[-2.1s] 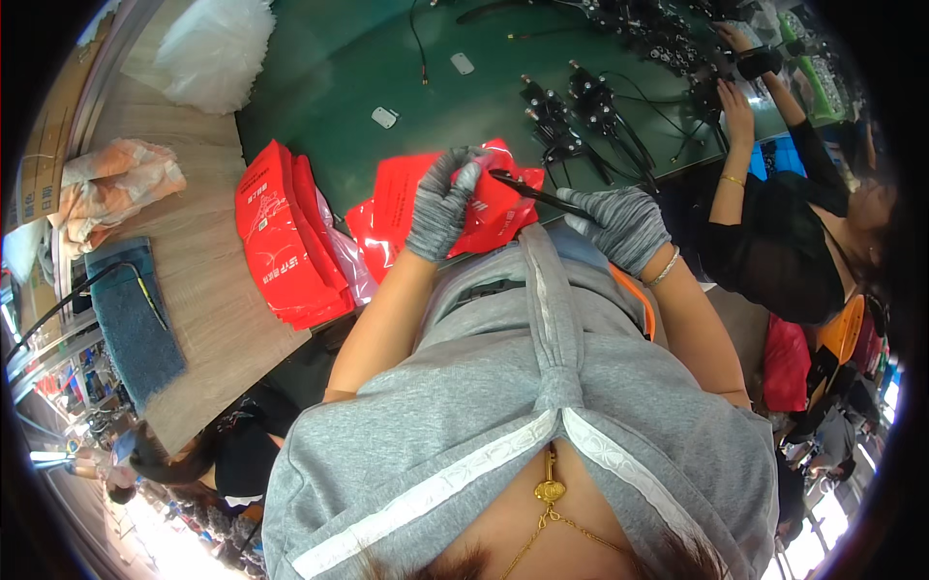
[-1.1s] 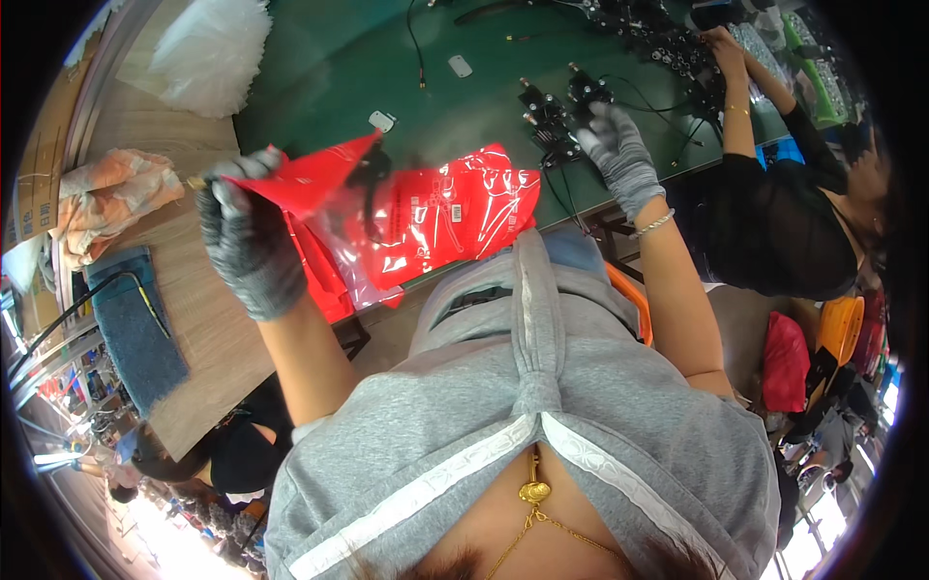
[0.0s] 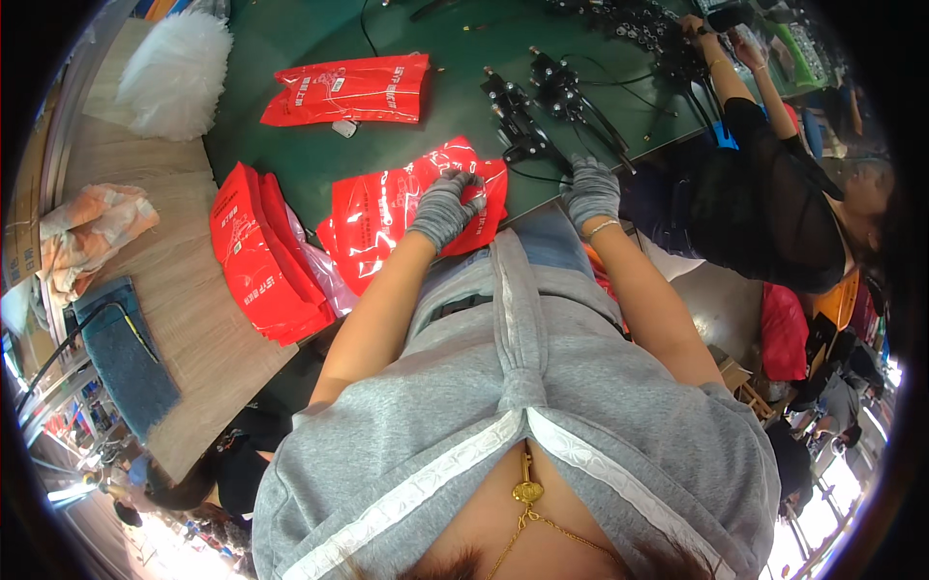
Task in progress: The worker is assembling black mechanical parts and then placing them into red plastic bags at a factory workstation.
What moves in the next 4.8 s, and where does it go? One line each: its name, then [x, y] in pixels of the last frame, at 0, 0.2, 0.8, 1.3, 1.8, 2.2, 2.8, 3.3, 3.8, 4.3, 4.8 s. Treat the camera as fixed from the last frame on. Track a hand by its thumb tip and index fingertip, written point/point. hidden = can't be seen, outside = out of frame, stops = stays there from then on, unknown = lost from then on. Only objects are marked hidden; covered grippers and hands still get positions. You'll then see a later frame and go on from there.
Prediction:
red plastic bag: [418, 203] [420, 205] [420, 204] [418, 209] [416, 203] [431, 201] [426, 212] [416, 223] [246, 81] [327, 95] [327, 121]
black brake lever with cable: [534, 149] [549, 159] [555, 199] [528, 208] [513, 211] [528, 205] [528, 223] hidden hidden hidden hidden
left hand: [482, 202]/[475, 182] [491, 215]/[476, 187] [488, 197]/[475, 183] [475, 207]/[469, 196] [474, 184]/[469, 172] [468, 181]/[470, 165] [488, 202]/[490, 195] [400, 173]/[399, 167] [178, 55]/[189, 50] [434, 110]/[405, 76] [403, 143]/[397, 128]
right hand: [564, 181]/[575, 155] [583, 188]/[588, 174] [604, 223]/[597, 230] [578, 212]/[577, 231] [570, 218]/[571, 214] [571, 213]/[574, 213] [520, 211]/[527, 200] [438, 210]/[425, 135] [567, 169]/[563, 145] [565, 176]/[561, 157] [534, 162]/[549, 120]

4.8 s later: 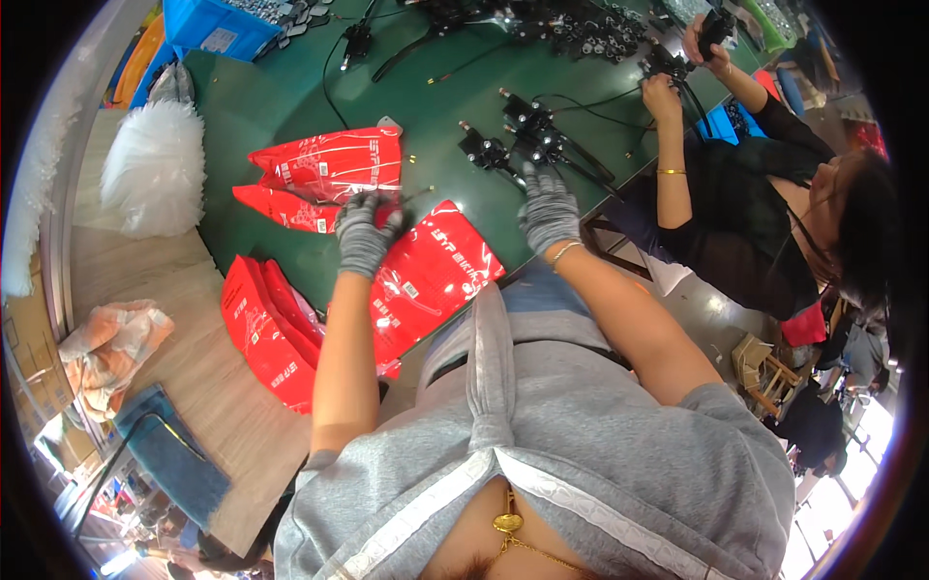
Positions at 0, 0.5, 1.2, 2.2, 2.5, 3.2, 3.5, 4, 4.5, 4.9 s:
red plastic bag: [312, 207] [324, 254] stops
red plastic bag: [428, 275] [411, 280] [410, 277] [407, 276] [409, 271] [408, 270] [407, 271] [412, 277] [437, 280] [263, 224]
black brake lever with cable: [493, 157] [529, 174] [579, 196] [529, 242] [531, 239] [525, 239] [518, 248] [505, 259] [521, 286] hidden
left hand: [391, 214]/[382, 199] [489, 262]/[463, 232] [477, 246]/[457, 232] [478, 242]/[457, 222] [470, 241]/[441, 217] [455, 234]/[443, 223] [455, 245]/[448, 234] [452, 261]/[446, 251] [489, 283]/[489, 275] [167, 260]/[169, 239]
right hand: [523, 209]/[530, 163] [564, 227]/[569, 217] [655, 266]/[655, 247] [585, 257]/[582, 266] [588, 260]/[587, 266] [585, 258]/[577, 265] [579, 260]/[572, 271] [567, 265]/[562, 269] [533, 279]/[534, 259] [548, 242]/[544, 193]

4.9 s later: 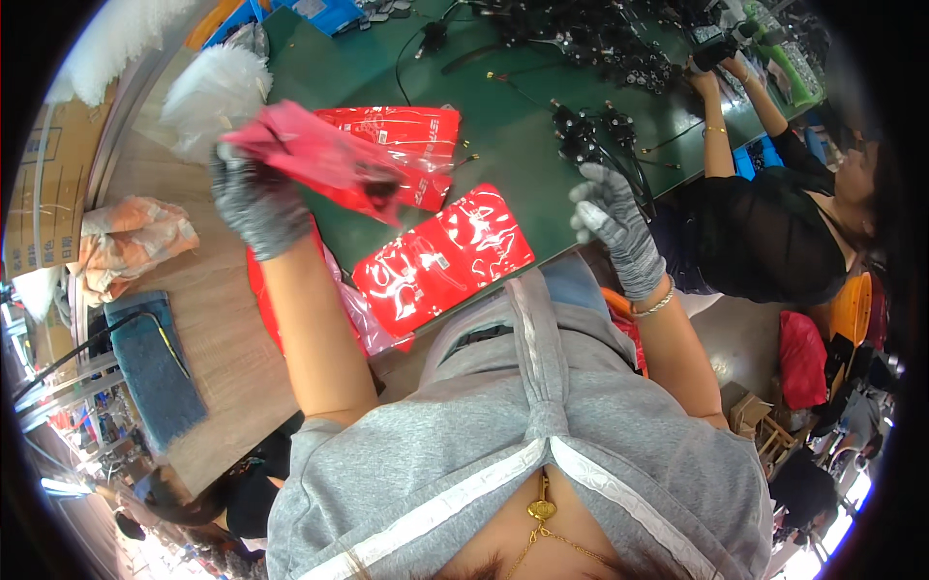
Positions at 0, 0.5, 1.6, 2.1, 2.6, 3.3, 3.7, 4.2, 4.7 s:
red plastic bag: [322, 159] [416, 133] stops
red plastic bag: [444, 257] [444, 257] [444, 256] [441, 264] [482, 291] [253, 102] [366, 162] [363, 173] [363, 173]
black brake lever with cable: [579, 142] [579, 142] [563, 228] [545, 259] hidden hidden hidden hidden hidden
black brake lever with cable: hidden hidden [580, 129] [580, 129] [580, 129] [580, 129] [579, 126] [598, 177] [569, 232]
left hand: [234, 146]/[241, 132] [492, 198]/[490, 178] [496, 228]/[488, 223] [501, 260]/[500, 248] [531, 262]/[536, 252] [233, 94]/[240, 77] [448, 211]/[444, 193] [515, 238]/[491, 220] [493, 233]/[486, 224]
right hand: [584, 213]/[584, 170] [585, 201]/[614, 172] [594, 256]/[594, 246] [578, 269]/[578, 260] [549, 285]/[544, 264] [620, 189]/[627, 168] [608, 172]/[614, 149] [625, 219]/[635, 207] [606, 259]/[606, 247]

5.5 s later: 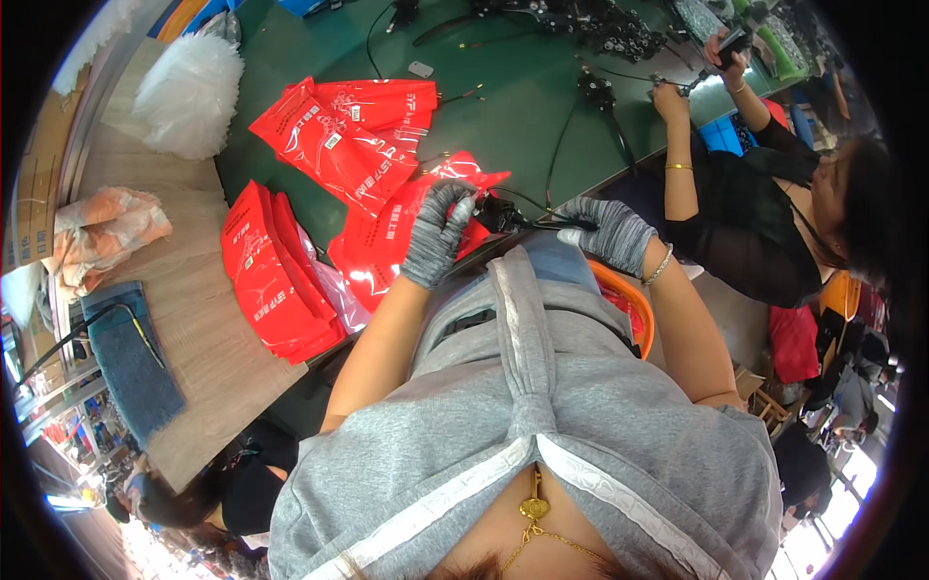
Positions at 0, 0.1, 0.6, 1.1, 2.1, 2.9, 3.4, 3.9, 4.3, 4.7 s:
red plastic bag: [414, 225] [417, 223] [462, 203] [346, 70] [372, 164] stops
red plastic bag: hidden hidden hidden [440, 210] [422, 234] [417, 232] [404, 225] [406, 227] [430, 230] [432, 239]
black brake lever with cable: [599, 96] [599, 96] [599, 96] [599, 96] [588, 141] [522, 213] [500, 213] [505, 210] [515, 220] [491, 211]
left hand: [471, 203]/[473, 196] [470, 202]/[474, 194] [447, 169]/[454, 160] [308, 65]/[313, 56] [488, 201]/[472, 192] [480, 228]/[477, 213] [455, 201]/[456, 189] [460, 203]/[465, 186] [477, 205]/[484, 190] [441, 192]/[453, 182]
right hand: [564, 238]/[561, 221] [566, 236]/[561, 216] [525, 208]/[512, 172] [606, 159]/[638, 141] [610, 192]/[615, 183] [567, 235]/[561, 222] [568, 230]/[556, 207] [564, 227]/[558, 208] [567, 236]/[558, 219] [514, 220]/[504, 204]

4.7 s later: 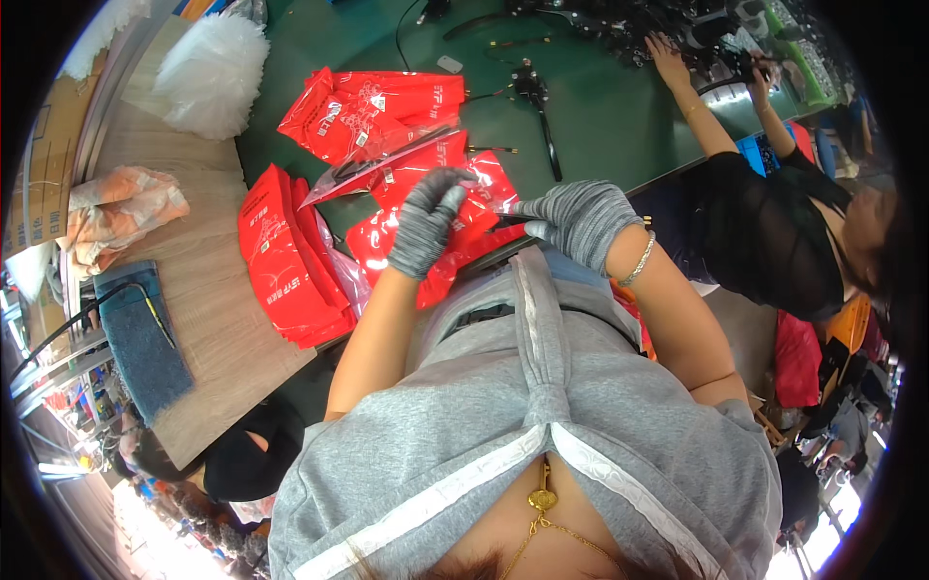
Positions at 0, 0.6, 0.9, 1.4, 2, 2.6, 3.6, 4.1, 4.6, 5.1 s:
red plastic bag: [450, 239] [362, 198] [231, 131] [333, 84] stops
black brake lever with cable: [533, 91] [533, 91] [533, 91] [554, 109] [459, 128] [552, 117] [537, 207] [528, 215] [525, 225] [527, 227]
left hand: [463, 194]/[475, 184] [280, 178]/[289, 163] [138, 144]/[145, 128] [438, 108]/[419, 69] [453, 126]/[479, 114] [516, 201]/[499, 170] [483, 221]/[479, 208] [475, 214]/[475, 197] [479, 199]/[481, 183] [476, 202]/[485, 185]
right hand: [533, 228]/[524, 211] [526, 132]/[512, 104] [543, 154]/[565, 132] [606, 176]/[609, 169] [520, 202]/[539, 150] [590, 181]/[604, 170] [597, 236]/[594, 241] [591, 251]/[598, 231] [580, 261]/[586, 238] [581, 251]/[585, 228]

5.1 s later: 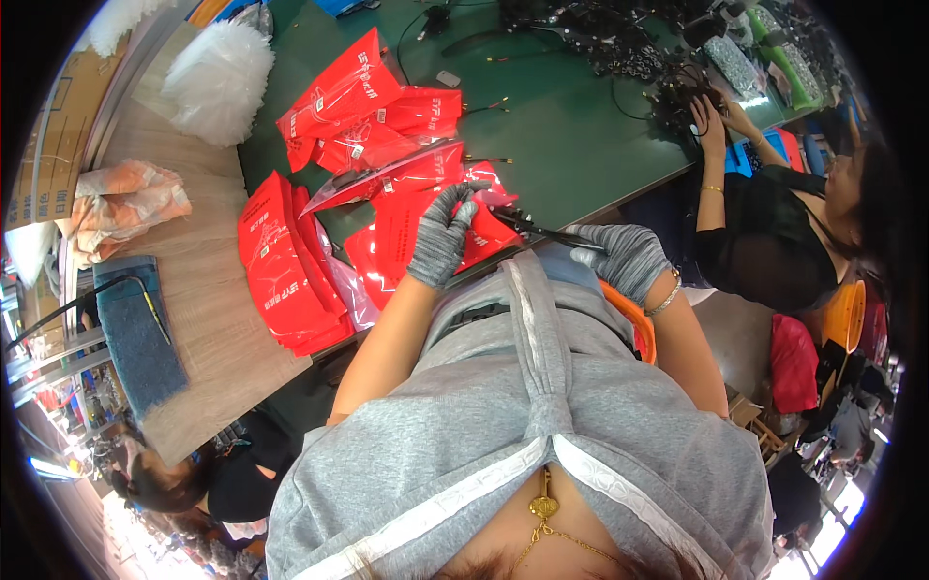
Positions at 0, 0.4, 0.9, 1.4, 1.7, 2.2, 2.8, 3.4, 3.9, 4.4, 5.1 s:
red plastic bag: [436, 228] [461, 209] [414, 189] hidden hidden hidden hidden hidden hidden hidden hidden
bunch of red plastic bags: hidden hidden hidden [359, 137] [375, 129] [365, 137] [364, 100] [558, 226] [557, 454] [574, 365] [573, 335]
left hand: [475, 207]/[484, 190] [508, 214]/[520, 200] [494, 218]/[484, 199] [401, 165]/[398, 179] [377, 158]/[361, 177] [347, 154]/[353, 158] [368, 145]/[350, 143] [528, 267]/[530, 241] [545, 455]/[546, 441] [566, 398]/[561, 389] [524, 342]/[522, 339]
right hand: [577, 253]/[580, 231] [522, 231]/[530, 197] [439, 150]/[415, 152] [372, 119]/[351, 91] [391, 102]/[398, 81] [388, 128]/[397, 119] [393, 137]/[382, 109] [551, 281]/[566, 250] [543, 478]/[551, 467] [587, 394]/[591, 381] [576, 383]/[585, 367]

